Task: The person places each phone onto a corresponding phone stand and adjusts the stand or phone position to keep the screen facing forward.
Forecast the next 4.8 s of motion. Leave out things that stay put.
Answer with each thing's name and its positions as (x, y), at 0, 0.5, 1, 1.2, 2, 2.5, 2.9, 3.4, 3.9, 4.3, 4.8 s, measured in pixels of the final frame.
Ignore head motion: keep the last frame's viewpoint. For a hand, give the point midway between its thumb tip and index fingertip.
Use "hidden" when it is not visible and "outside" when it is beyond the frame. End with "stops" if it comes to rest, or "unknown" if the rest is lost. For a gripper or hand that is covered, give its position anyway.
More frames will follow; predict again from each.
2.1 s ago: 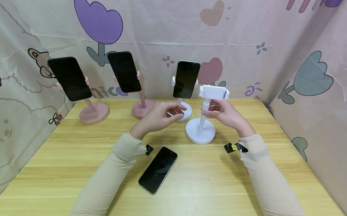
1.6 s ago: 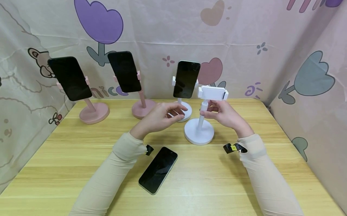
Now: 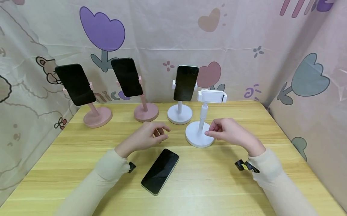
smartphone with pale green edges: (160, 172) (160, 172) (160, 172) (160, 172) (163, 172) (170, 172) (179, 171) (186, 168) (185, 169) stops
left hand: (165, 136) (154, 148) (147, 163) (146, 169) (153, 168) (157, 170) (163, 172) (168, 176) (164, 171) (163, 162) (162, 155)
right hand: (206, 134) (196, 157) (186, 172) (183, 175) (175, 170) (177, 164) (179, 163) (178, 160) (173, 165) (173, 165) (170, 167)

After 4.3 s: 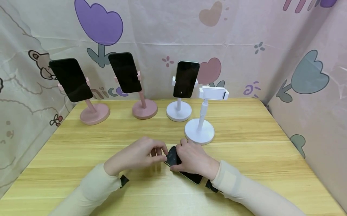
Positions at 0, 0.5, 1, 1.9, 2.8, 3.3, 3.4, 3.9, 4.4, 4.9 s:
smartphone with pale green edges: (183, 166) (182, 166) (181, 162) (179, 156) (189, 142) (200, 131) (203, 128) (213, 114) (224, 93) (231, 80)
left hand: (163, 160) (161, 153) (158, 148) (160, 146) (169, 142) (172, 138) (172, 137) (174, 134) (180, 129) (186, 121)
right hand: (172, 163) (170, 165) (168, 159) (169, 151) (184, 136) (199, 123) (203, 120) (215, 101) (229, 76) (240, 60)

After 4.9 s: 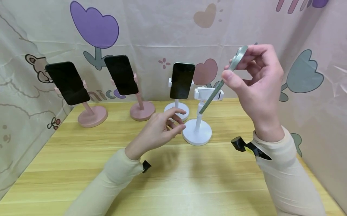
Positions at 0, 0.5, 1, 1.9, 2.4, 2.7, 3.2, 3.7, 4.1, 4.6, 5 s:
smartphone with pale green edges: (223, 80) (229, 70) (224, 72) (216, 76) (216, 77) (215, 78) (220, 70) (222, 68) stops
left hand: (182, 122) (187, 111) (192, 99) (196, 94) stops
right hand: (231, 61) (239, 49) (232, 51) (222, 56) (223, 56) (222, 57) (228, 48) (229, 45) (230, 44) (228, 43) (225, 45)

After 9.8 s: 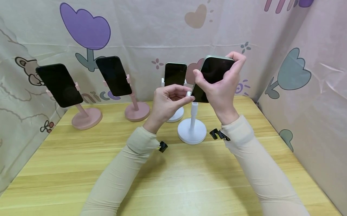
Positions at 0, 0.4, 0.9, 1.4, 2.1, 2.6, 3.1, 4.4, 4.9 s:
white phone stand: (193, 119) (193, 119) (193, 119) (193, 119) (193, 119) (193, 119) (193, 119) (205, 110) (211, 105)
smartphone with pale green edges: (211, 80) (207, 86) (205, 91) (203, 95) (204, 95) (203, 93) (202, 91) (216, 81) (225, 77)
left hand: (188, 95) (188, 95) (188, 96) (187, 97) (188, 96) (187, 94) (187, 91) (171, 103) (162, 109)
right hand: (208, 63) (204, 71) (202, 79) (200, 85) (203, 90) (193, 106) (195, 110) (207, 98) (214, 93)

